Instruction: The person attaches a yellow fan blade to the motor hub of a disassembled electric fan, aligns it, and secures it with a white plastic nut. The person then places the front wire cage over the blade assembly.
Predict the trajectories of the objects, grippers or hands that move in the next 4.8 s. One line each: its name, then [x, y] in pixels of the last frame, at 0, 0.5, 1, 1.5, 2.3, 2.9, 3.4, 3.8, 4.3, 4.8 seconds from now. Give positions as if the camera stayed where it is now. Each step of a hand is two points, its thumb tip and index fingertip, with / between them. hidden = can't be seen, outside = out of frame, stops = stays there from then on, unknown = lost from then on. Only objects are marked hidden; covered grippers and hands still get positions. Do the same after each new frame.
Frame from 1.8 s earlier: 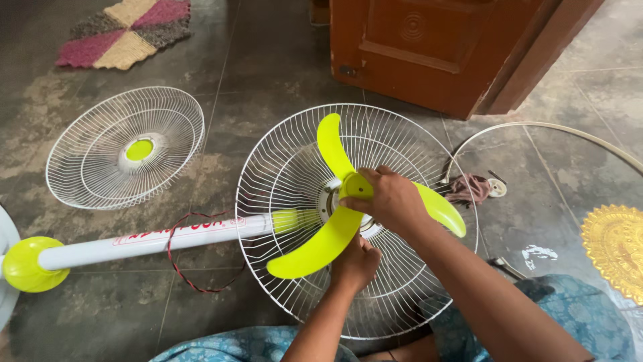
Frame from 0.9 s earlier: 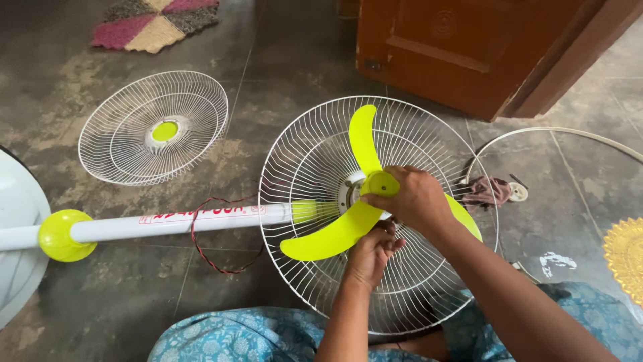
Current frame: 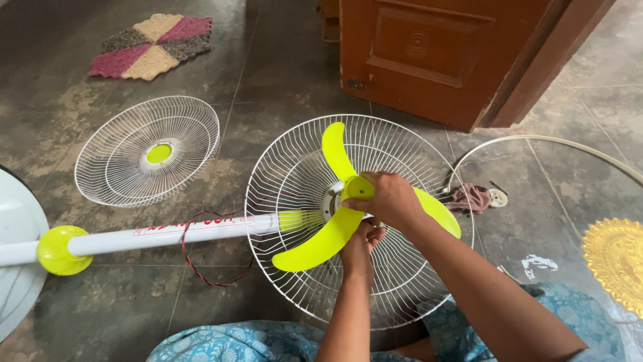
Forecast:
left hand: [370, 224]/[362, 206] [373, 228]/[368, 210] [369, 222]/[363, 207] [370, 229]/[367, 208] [366, 230]/[366, 211] [366, 229]/[364, 210] [369, 219]/[366, 199] [367, 222]/[367, 208] [364, 216]/[370, 218] [367, 218]/[371, 221]
right hand: [344, 208]/[359, 182] [343, 209]/[360, 176] [343, 207]/[359, 178] [338, 200]/[374, 186] [336, 199]/[373, 184] [334, 201]/[369, 176] [335, 194]/[370, 176] [337, 197]/[369, 173] [339, 201]/[366, 175] [343, 199]/[373, 176]

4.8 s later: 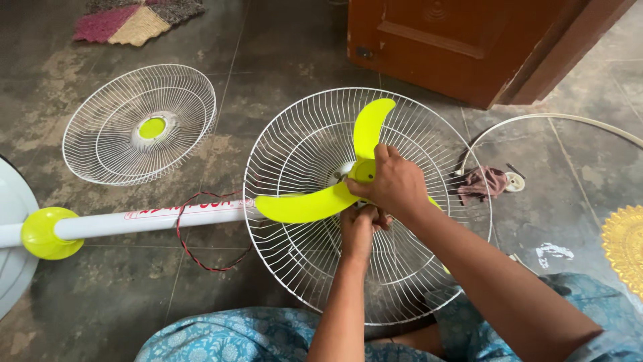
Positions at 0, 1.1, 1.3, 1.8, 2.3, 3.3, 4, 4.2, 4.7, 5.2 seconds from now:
left hand: [375, 206]/[379, 209] [373, 217]/[371, 203] [368, 216]/[361, 202] [369, 226]/[370, 205] [362, 215]/[365, 214] [347, 206]/[354, 201] [354, 208]/[363, 202] [355, 209]/[368, 202] [349, 209]/[360, 202] [343, 209]/[355, 198]
right hand: [350, 185]/[383, 160] [382, 214]/[361, 163] [376, 212]/[359, 160] [376, 212]/[358, 161] [371, 208]/[358, 158] [372, 203]/[361, 156] [375, 207]/[360, 159] stops

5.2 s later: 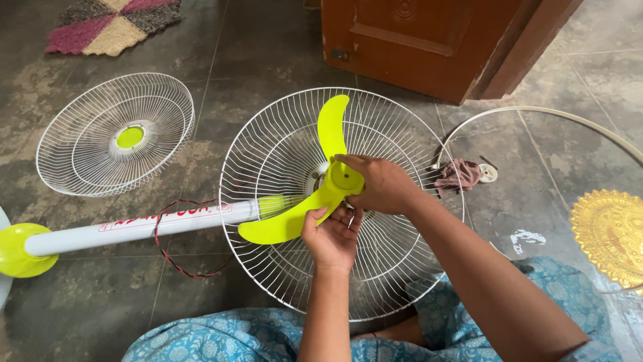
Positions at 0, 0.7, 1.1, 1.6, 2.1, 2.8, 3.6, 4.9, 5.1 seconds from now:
left hand: [323, 207]/[335, 195] [324, 201]/[336, 196] [329, 204]/[337, 208] [336, 209]/[338, 216] [322, 207]/[333, 206] [328, 201]/[337, 201] [325, 197]/[325, 207] [325, 198]/[332, 198] [332, 195]/[334, 199]
right hand: [356, 203]/[337, 155] [351, 201]/[338, 152] [349, 200]/[355, 161] [358, 206]/[359, 162] [354, 200]/[357, 156] [351, 197]/[358, 155] [345, 197]/[363, 164] stops

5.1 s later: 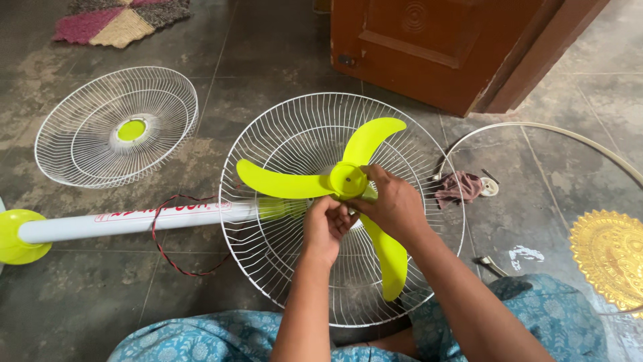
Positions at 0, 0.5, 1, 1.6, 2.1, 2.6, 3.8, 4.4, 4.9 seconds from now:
left hand: [334, 200]/[337, 203] [335, 200]/[337, 202] [314, 196]/[320, 199] [348, 224]/[312, 181] [347, 222]/[315, 183] [343, 177]/[335, 174] [373, 173]/[352, 152] [375, 195]/[345, 167] [381, 192]/[353, 159]
right hand: [349, 202]/[365, 168] [350, 203]/[365, 171] [349, 204]/[349, 155] [344, 202]/[352, 156] [346, 206]/[358, 159] [375, 189]/[379, 181] [343, 207]/[344, 183] [341, 213]/[347, 183] [338, 210]/[346, 179]

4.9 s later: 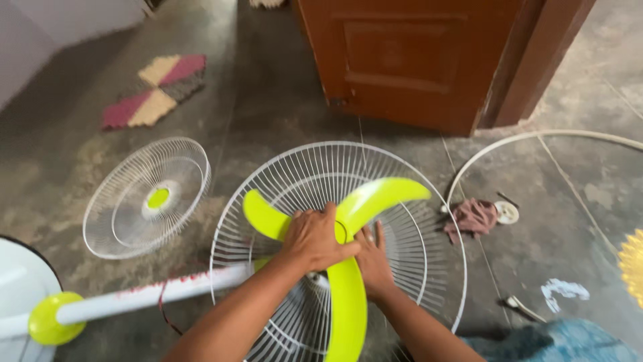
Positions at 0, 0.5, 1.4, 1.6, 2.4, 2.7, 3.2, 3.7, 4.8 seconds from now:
yellow three-blade fan propeller: [333, 232] [309, 227] [312, 224] [312, 224] [306, 222] [308, 221] [319, 222] [329, 226] [330, 235]
left hand: [357, 245]/[330, 212] [325, 233]/[312, 217] [333, 208]/[330, 222] [332, 208]/[330, 221] [323, 190]/[317, 227] [326, 192]/[317, 229] [337, 211]/[334, 222] [347, 251]/[349, 196] [343, 255]/[350, 208]
right hand: [330, 260]/[337, 226] [332, 250]/[331, 233] [334, 249]/[338, 242] [325, 250]/[337, 243] [324, 251]/[335, 246] [324, 251]/[332, 236] [330, 249]/[330, 238] [338, 247]/[336, 240] [344, 246]/[342, 229]

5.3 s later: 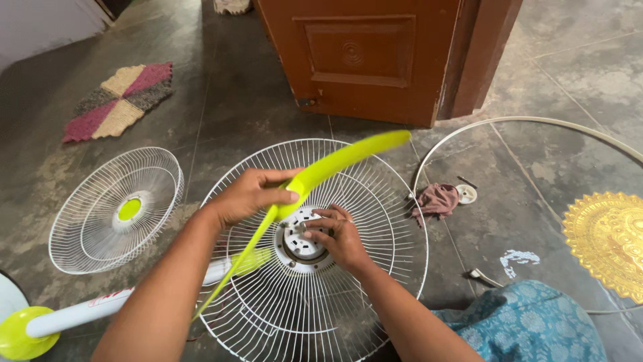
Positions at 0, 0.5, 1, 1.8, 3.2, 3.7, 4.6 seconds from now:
yellow three-blade fan propeller: [288, 196] [286, 188] [305, 212] [306, 213] [308, 229] [308, 227] [307, 223]
left hand: [295, 198]/[303, 172] [290, 183]/[303, 169] [319, 227]/[314, 193] [326, 225]/[311, 188] [330, 239]/[307, 209] [330, 235]/[306, 207] [328, 230]/[310, 204]
right hand: [308, 241]/[306, 230] [309, 237]/[308, 226] [312, 233]/[309, 228] [315, 233]/[312, 226] [325, 244]/[323, 226] [327, 241]/[332, 220] [323, 238]/[332, 215]

